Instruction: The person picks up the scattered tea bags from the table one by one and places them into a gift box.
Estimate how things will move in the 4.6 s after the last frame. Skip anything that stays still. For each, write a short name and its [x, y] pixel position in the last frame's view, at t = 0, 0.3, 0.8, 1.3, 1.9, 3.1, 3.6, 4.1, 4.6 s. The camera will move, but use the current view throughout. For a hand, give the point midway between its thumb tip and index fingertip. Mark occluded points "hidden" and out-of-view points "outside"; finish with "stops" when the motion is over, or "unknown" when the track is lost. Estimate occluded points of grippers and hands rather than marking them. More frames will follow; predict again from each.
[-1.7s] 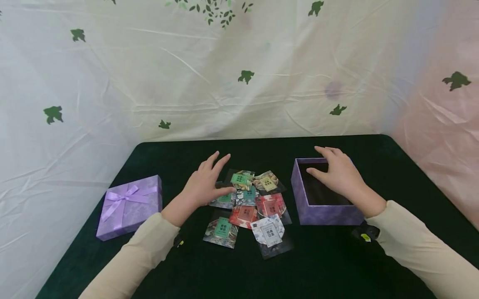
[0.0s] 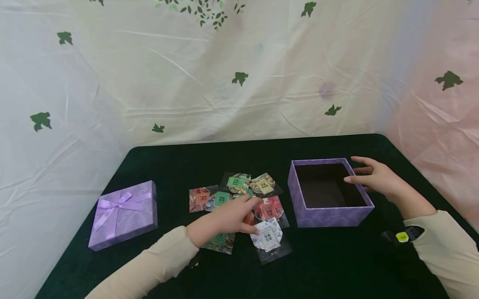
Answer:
white tea bag: [269, 239] [269, 239] [269, 239] [270, 238] [270, 239] [265, 240] [262, 236] [267, 228] [272, 219]
left hand: [262, 216] [265, 220] [268, 223] [269, 228] [271, 231] [261, 226] [257, 220] [257, 213] [260, 205]

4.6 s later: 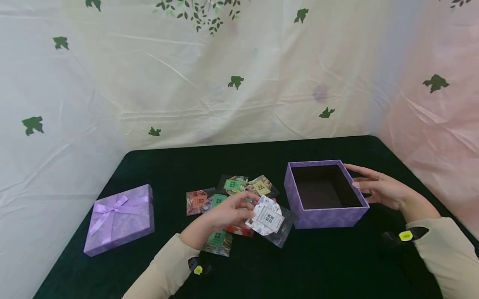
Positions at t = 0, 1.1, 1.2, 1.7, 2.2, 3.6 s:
white tea bag: [270, 220] [282, 197] [285, 195] [296, 188] [313, 178] [316, 202]
left hand: [258, 206] [268, 188] [271, 186] [280, 179] [297, 169] [304, 174]

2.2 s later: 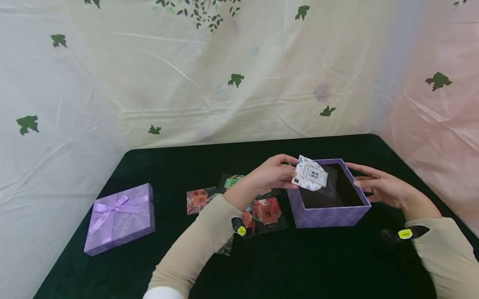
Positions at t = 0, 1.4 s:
white tea bag: [314, 176] [318, 201]

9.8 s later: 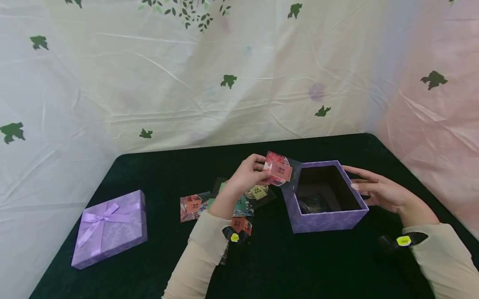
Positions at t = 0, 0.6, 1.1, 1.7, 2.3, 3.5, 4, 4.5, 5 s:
red tea bag: [281, 171] [299, 174] [311, 178] [312, 202] stops
left hand: [270, 166] [287, 168] [298, 170] [304, 172] [287, 167] [259, 169] [256, 176] [255, 185] [256, 189]

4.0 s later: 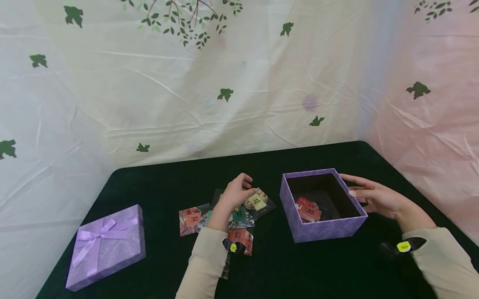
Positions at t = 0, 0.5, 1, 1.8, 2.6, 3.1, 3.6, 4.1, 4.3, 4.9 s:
yellow tea bag: [259, 203] [259, 203] [259, 202] [261, 204] [261, 199] [261, 196] [261, 193] [260, 188] [260, 188] [266, 184]
left hand: [255, 185] [254, 194] [256, 199] [257, 199] [255, 193] [252, 191] [250, 186] [248, 183] [248, 182] [252, 179]

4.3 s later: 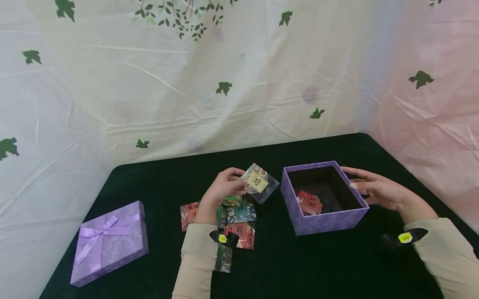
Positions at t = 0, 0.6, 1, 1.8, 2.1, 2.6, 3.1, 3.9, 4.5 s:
yellow tea bag: [260, 183] [265, 179] [265, 171] [285, 165] [294, 166] [308, 173] [319, 182] [314, 203] [314, 203]
left hand: [248, 177] [252, 174] [252, 164] [271, 158] [280, 159] [295, 163] [309, 171] [305, 169] [280, 167]

